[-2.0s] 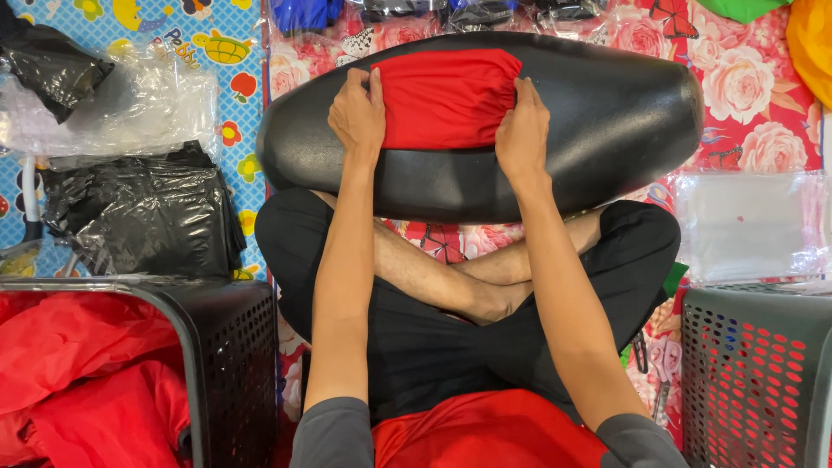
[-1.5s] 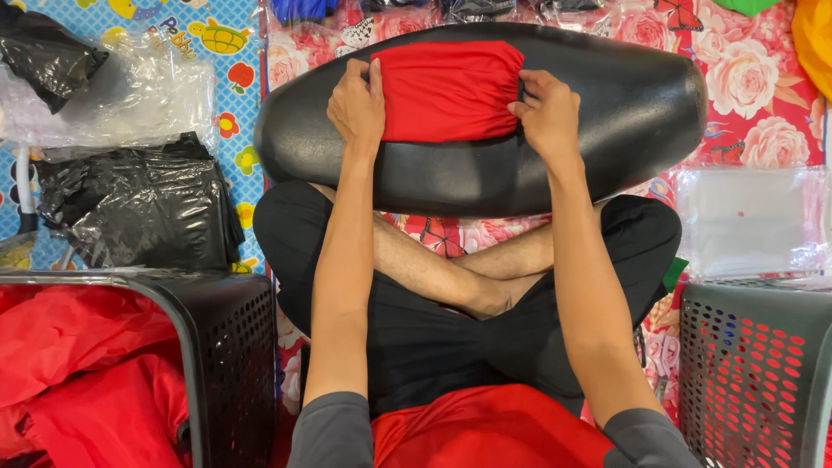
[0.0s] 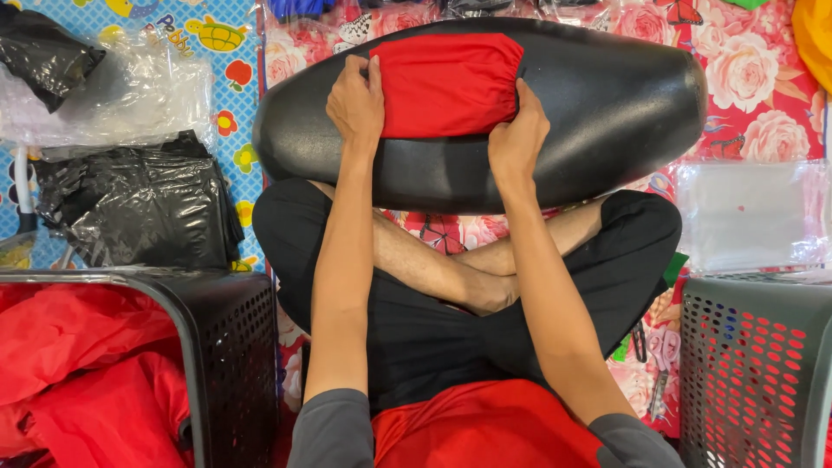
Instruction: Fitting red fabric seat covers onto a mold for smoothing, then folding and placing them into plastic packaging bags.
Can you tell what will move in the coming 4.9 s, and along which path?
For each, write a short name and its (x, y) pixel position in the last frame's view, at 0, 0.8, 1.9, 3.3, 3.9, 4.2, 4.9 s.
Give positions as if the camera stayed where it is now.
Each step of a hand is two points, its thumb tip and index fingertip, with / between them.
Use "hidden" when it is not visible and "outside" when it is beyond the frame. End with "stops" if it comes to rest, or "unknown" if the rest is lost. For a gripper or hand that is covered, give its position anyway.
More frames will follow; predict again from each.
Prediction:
left hand: (374, 60)/(367, 75) (373, 58)/(366, 72) (493, 111)/(494, 67) (404, 58)/(381, 41) (475, 85)/(467, 44) (476, 89)/(461, 45) (474, 88)/(460, 43)
right hand: (516, 132)/(520, 85) (499, 105)/(509, 65) (485, 90)/(479, 46) (483, 85)/(481, 55) (506, 83)/(531, 40) (566, 115)/(568, 97) (515, 88)/(521, 84)

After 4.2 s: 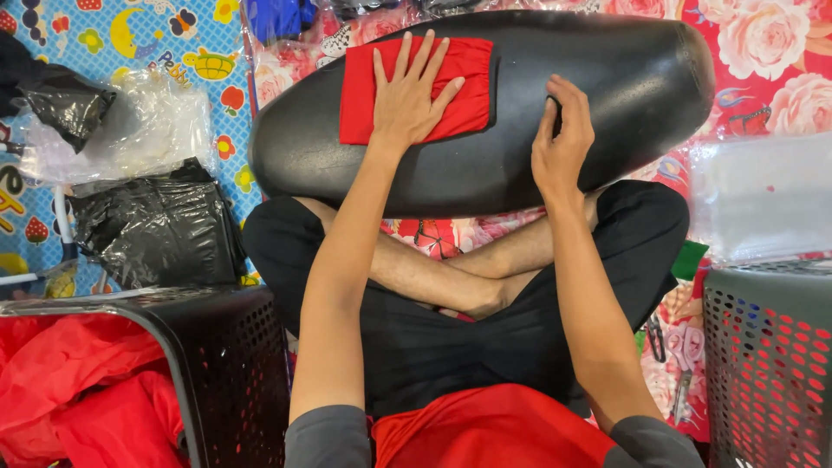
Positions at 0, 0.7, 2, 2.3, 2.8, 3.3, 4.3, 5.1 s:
red fabric seat cover with black trim: (417, 91) (418, 89) (418, 76) (418, 76) (422, 75) (425, 76) (437, 77) (435, 80)
left hand: (460, 84)/(442, 39) (458, 83)/(440, 37) (493, 75)/(484, 47) (491, 63)/(486, 46) (479, 47)/(478, 46) (474, 45)/(470, 50) (479, 49)/(476, 50) (473, 49)/(466, 53)
right hand: (549, 104)/(547, 86) (496, 80)/(505, 74) (490, 97)/(499, 102) (490, 97)/(499, 104) (488, 94)/(498, 108) (490, 94)/(500, 107) (530, 106)/(538, 100) (649, 354)/(671, 340)

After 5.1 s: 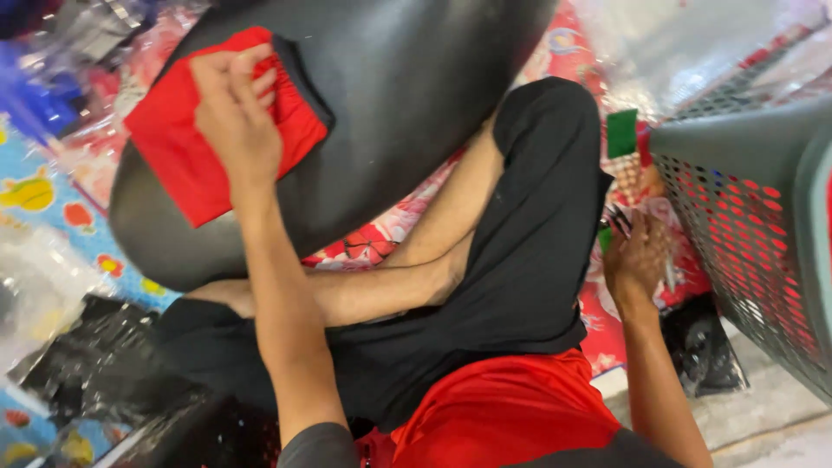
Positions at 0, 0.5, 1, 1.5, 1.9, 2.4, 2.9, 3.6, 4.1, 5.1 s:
red fabric seat cover with black trim: (226, 124) (202, 135) (203, 127) (192, 124) (191, 120) (190, 120) (188, 122) (203, 123) (203, 126) (196, 127)
black thread snips: (619, 222) (626, 209) (328, 110) (285, 76) (288, 75) (286, 72) (285, 74) (298, 31) (294, 34) (287, 32)
left hand: (238, 61)/(240, 62) (236, 69)/(233, 64) (231, 60)/(232, 58) (223, 64)/(221, 63) (220, 64)/(220, 62) (221, 61)/(218, 63) (216, 63)/(215, 62) (212, 60)/(217, 60) (266, 76)/(217, 37) (236, 59)/(225, 49)
right hand: (620, 234)/(635, 212) (613, 211)/(627, 208) (308, 74)/(305, 68) (286, 52)/(282, 65) (283, 49)/(282, 62) (280, 45)/(279, 60) (279, 48)/(279, 60) (280, 55)/(281, 38) (276, 56)/(274, 46) (270, 51)/(265, 40)

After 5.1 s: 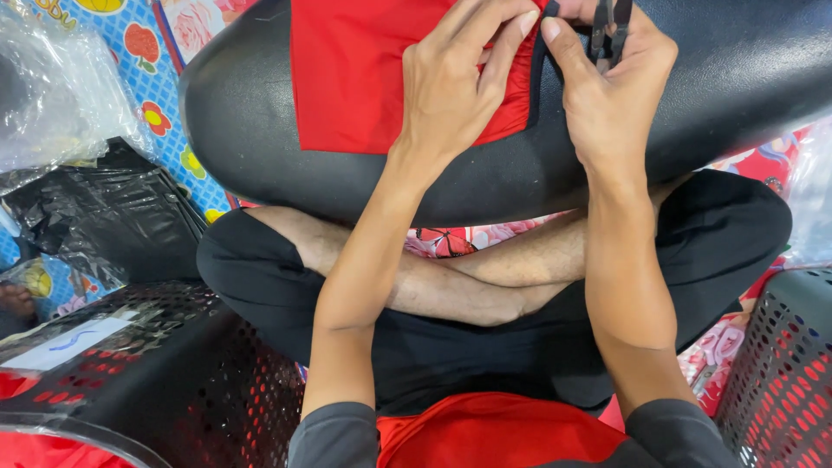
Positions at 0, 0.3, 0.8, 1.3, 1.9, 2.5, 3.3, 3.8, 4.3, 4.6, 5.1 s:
red fabric seat cover with black trim: (413, 65) (414, 65) (413, 67) (412, 70) (413, 73) (410, 81) (408, 88) stops
black thread snips: (610, 29) (608, 29) (605, 33) (605, 38) (583, 29) (554, 47) (573, 99) stops
left hand: (526, 24)/(527, 6) (524, 23)/outside (540, 29)/(525, 9) (526, 27)/(518, 3) (527, 27)/(514, 22) (520, 33)/(504, 26) (517, 38)/(500, 46) (522, 42)/(493, 64) stops
right hand: (549, 26)/(559, 13) (548, 27)/(559, 10) (547, 26)/(556, 6) (550, 27)/(559, 14) (607, 35)/(588, 14) (565, 51)/(548, 46) (569, 46)/(549, 49) (568, 46)/(553, 55) (565, 47)/(558, 60) (569, 47)/(559, 59) (576, 49)/(566, 58)

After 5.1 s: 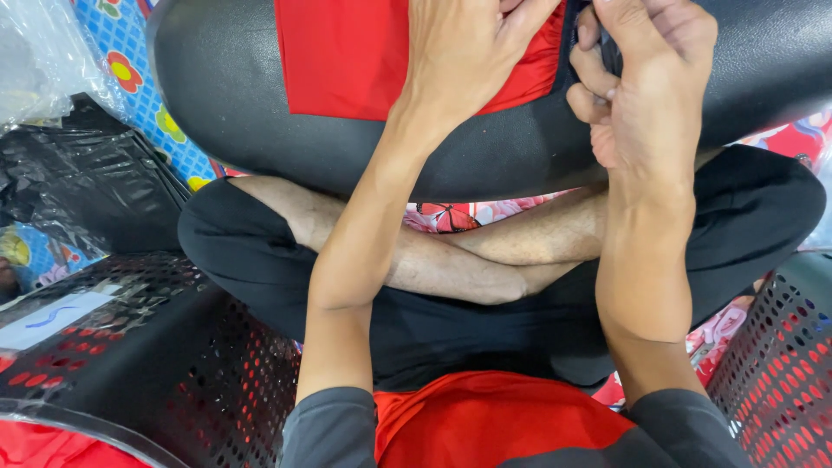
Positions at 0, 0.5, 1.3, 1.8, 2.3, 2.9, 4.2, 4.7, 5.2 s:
black thread snips: (610, 51) (613, 49) (623, 44) (620, 41) (632, 41) (662, 17) (615, 50) (614, 48) (616, 54)
left hand: outside/(519, 12) outside/(516, 12) outside/(494, 22) outside/(494, 21) outside/(493, 15) outside/(496, 10) unknown
right hand: outside/(600, 4) outside/(602, 1) outside outside outside outside (616, 2)/(593, 15) stops

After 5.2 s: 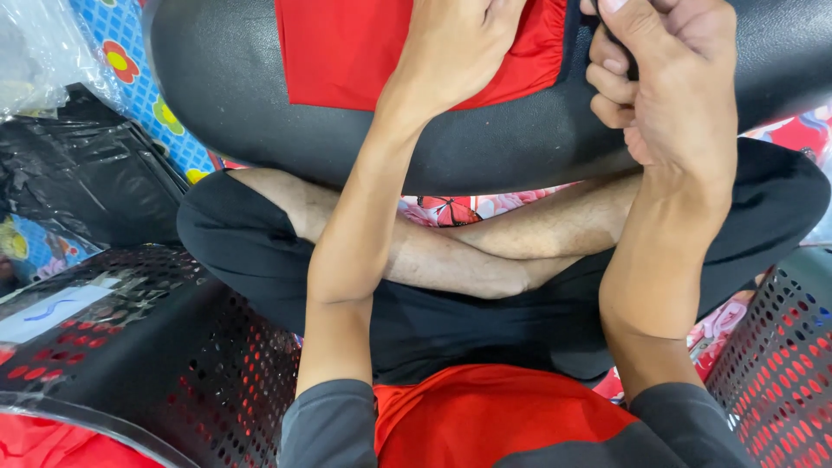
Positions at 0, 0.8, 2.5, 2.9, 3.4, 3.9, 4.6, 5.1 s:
red fabric seat cover with black trim: (416, 40) (414, 42) (550, 147) (550, 147) (550, 147) outside (457, 10) outside
black thread snips: (621, 47) (617, 48) outside (726, 308) (690, 278) hidden hidden hidden
left hand: outside/(506, 1) outside/(504, 7) (627, 284)/(593, 275) (489, 222)/(504, 204) (475, 53)/(468, 0) outside outside outside
right hand: outside/(598, 10) outside/(595, 13) outside (721, 304)/(728, 301) (683, 284)/(691, 278) (695, 281)/(718, 271) outside outside

